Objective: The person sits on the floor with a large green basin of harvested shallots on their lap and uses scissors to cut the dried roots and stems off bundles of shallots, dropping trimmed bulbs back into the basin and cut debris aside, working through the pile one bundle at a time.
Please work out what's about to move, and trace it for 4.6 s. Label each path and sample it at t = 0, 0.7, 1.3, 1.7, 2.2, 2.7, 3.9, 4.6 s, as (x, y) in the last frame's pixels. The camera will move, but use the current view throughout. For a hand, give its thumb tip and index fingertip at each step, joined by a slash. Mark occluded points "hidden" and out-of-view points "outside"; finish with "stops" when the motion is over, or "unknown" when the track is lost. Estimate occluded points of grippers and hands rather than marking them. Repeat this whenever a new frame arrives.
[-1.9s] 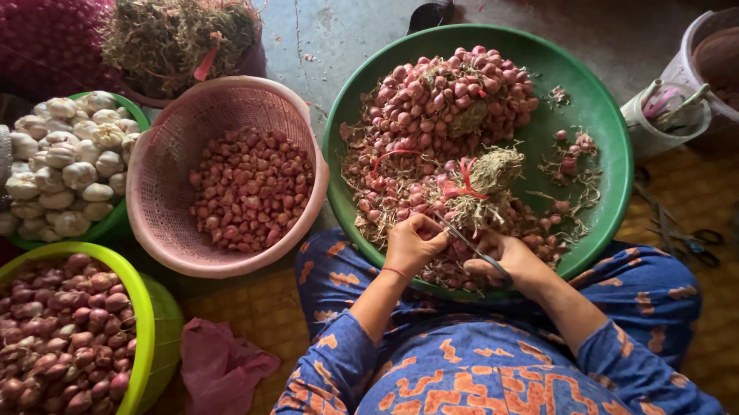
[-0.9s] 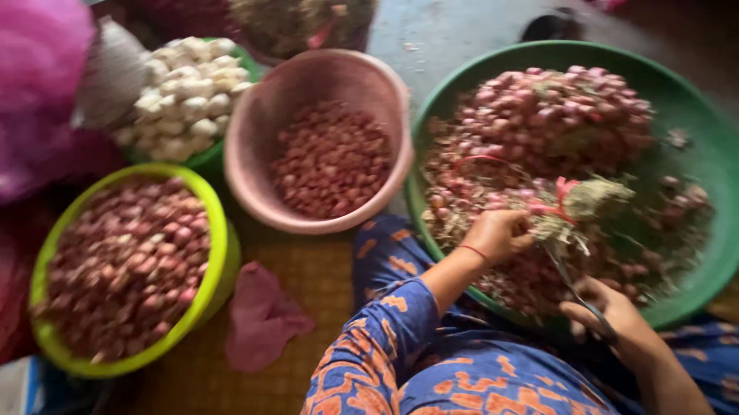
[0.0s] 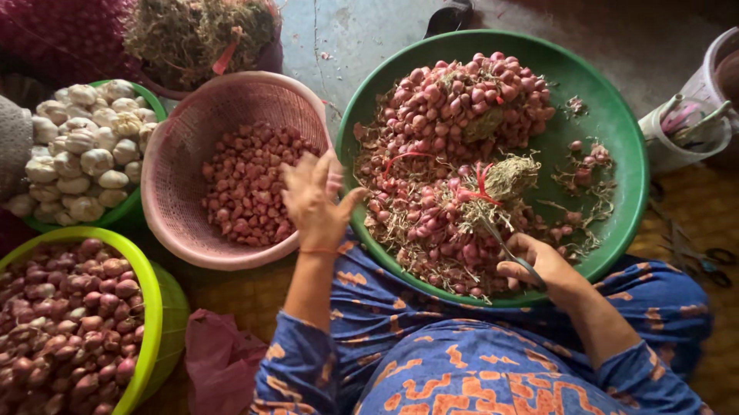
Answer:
dark-handled scissors: (508, 252) (474, 257) (468, 249) (479, 259) (477, 254) (482, 270) (500, 206) (530, 251)
left hand: (367, 193)/(352, 174) (435, 205)/(430, 207) (415, 209)/(415, 209) (440, 222)/(432, 219) (423, 217)/(424, 217) (437, 230)/(428, 228) (443, 208)/(445, 187) (459, 215)/(453, 208)
right hand: (496, 268)/(500, 261) (466, 266)/(471, 266) (459, 258)/(464, 258) (468, 271)/(475, 269) (468, 269)/(474, 264) (475, 284)/(478, 278) (478, 211)/(520, 184) (505, 256)/(513, 243)

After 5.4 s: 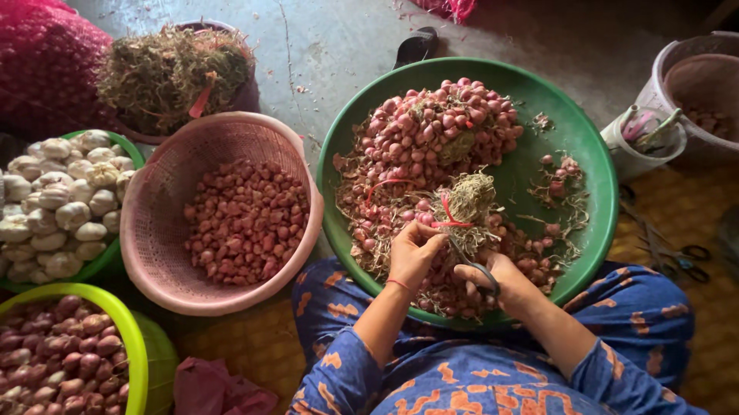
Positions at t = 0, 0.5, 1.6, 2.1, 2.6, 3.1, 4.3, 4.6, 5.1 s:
dark-handled scissors: (469, 264) (493, 275) (469, 269) (479, 263) (518, 268) (495, 187) (480, 263) (482, 264) (497, 278)
left hand: (445, 235)/(439, 235) (438, 244)/(434, 237) (451, 255)/(443, 244) (458, 253)/(452, 242) (371, 225)/(373, 216) (434, 233)/(432, 206) (454, 239)/(445, 235) (444, 243)/(437, 239) (449, 256)/(442, 249)
right hand: (459, 269)/(461, 265) (484, 288)/(485, 281) (459, 275)/(458, 265) (467, 270)/(465, 260) (496, 271)/(499, 253) (469, 208)/(484, 173) (466, 275)/(470, 266) (469, 275)/(476, 268) (491, 298)/(496, 288)

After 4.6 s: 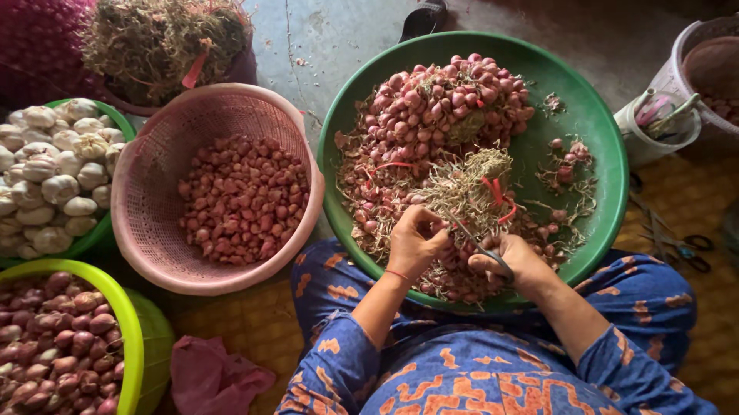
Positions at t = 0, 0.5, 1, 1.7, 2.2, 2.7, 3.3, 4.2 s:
dark-handled scissors: (483, 250) (497, 265) (477, 261) (492, 281) (520, 279) (497, 267) (482, 263) (495, 266)
left hand: (445, 228)/(438, 224) (450, 242)/(443, 235) (444, 239)/(437, 242) (451, 257)/(440, 254) (448, 244)/(442, 250) (452, 246)/(443, 241) (451, 241)/(448, 239) (450, 246)/(455, 241)
right hand: (469, 261)/(475, 254) (490, 284)/(495, 274) (464, 272)/(470, 267) (482, 297)/(490, 286) (513, 306)/(526, 283) (489, 290)/(498, 273) (474, 276)/(483, 269) (483, 280)/(491, 269)

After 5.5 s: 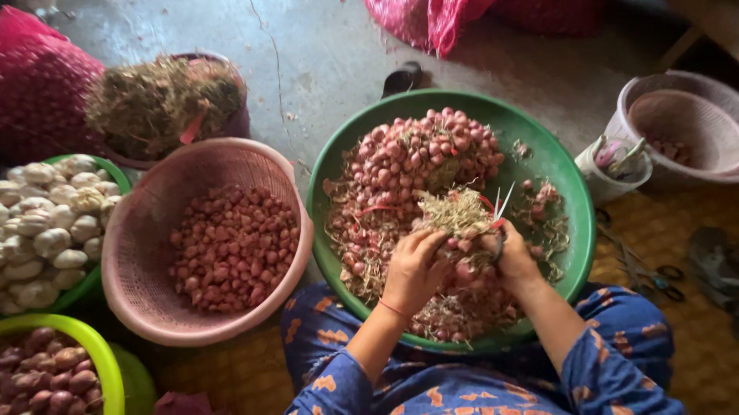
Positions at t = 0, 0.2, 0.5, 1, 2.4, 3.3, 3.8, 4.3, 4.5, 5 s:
dark-handled scissors: (497, 221) (485, 231) (510, 233) (474, 296) (470, 303) (485, 289) (498, 306) (493, 297) (494, 299) (478, 294)
shallot bundle with dried stems tied with red string: (458, 227) (452, 242) stops
left hand: (442, 263)/(439, 234) (440, 260)/(435, 237) (426, 263)/(420, 245) (428, 255)/(421, 257) (429, 274)/(414, 266) (438, 271)/(430, 270) (454, 271)/(444, 267) (440, 267)/(433, 271) (444, 267)/(435, 259) (450, 279)/(443, 276)
right hand: (471, 235)/(471, 215) (462, 238)/(470, 219) (484, 258)/(515, 228) (465, 310)/(475, 303) (460, 318)/(470, 309) (474, 306)/(485, 294) (489, 319)/(499, 312) (484, 311)/(490, 302) (486, 315)/(492, 307) (471, 309)/(482, 302)

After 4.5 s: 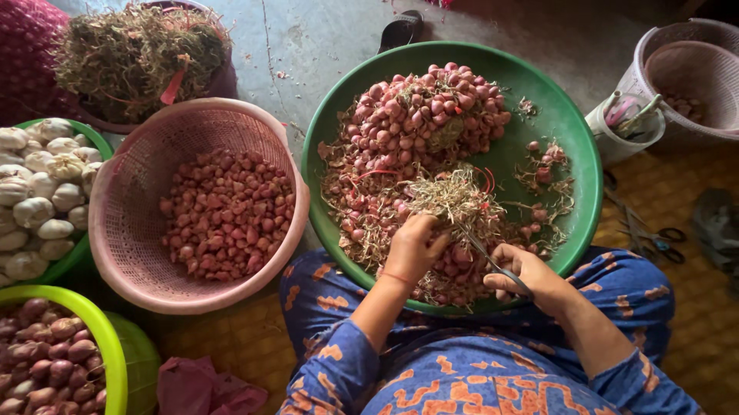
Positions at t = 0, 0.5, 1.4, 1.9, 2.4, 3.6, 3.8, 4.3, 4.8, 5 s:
dark-handled scissors: (494, 265) (478, 261) (493, 237) (486, 264) (476, 245) (496, 267) (484, 267) (475, 259) (484, 240) (486, 248)
left hand: (445, 234)/(436, 227) (450, 247)/(444, 244) (445, 220)/(443, 217) (440, 214)/(434, 214) (444, 218)/(440, 219) (440, 231)/(430, 223) (442, 234)/(433, 231) (441, 237)/(435, 236) (432, 220)/(425, 216) (438, 221)/(425, 215)
right hand: (486, 281)/(492, 273) (472, 275)/(482, 268) (479, 253)/(489, 246) (480, 280)/(487, 274) (468, 255)/(474, 253) (486, 280)/(494, 273) (471, 277)/(480, 270) (466, 272)/(472, 261) (474, 252)/(474, 236) (473, 262)/(479, 253)

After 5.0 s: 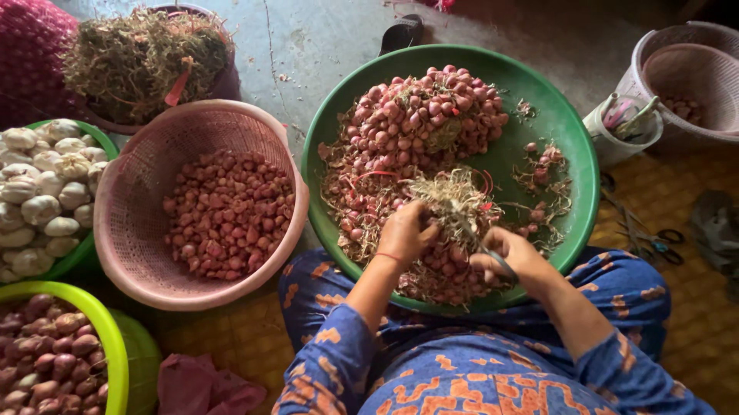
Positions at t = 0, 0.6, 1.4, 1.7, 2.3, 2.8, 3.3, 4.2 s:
dark-handled scissors: (485, 249) (478, 264) (486, 261) (487, 277) (494, 269) (486, 253) (464, 273) (466, 267)
left hand: (437, 222)/(425, 216) (441, 232)/(427, 230) (433, 247)/(428, 240) (435, 246)/(432, 242) (413, 239)/(406, 239) (422, 227)/(414, 225) (426, 235)/(426, 235) (419, 247)/(418, 248)
right hand: (472, 263)/(478, 254) (467, 277)/(476, 273) (479, 279)/(485, 269) (479, 295)/(488, 281) (475, 279)/(486, 260) (473, 269)/(487, 251) (453, 285)/(461, 278) (455, 280)/(467, 271)

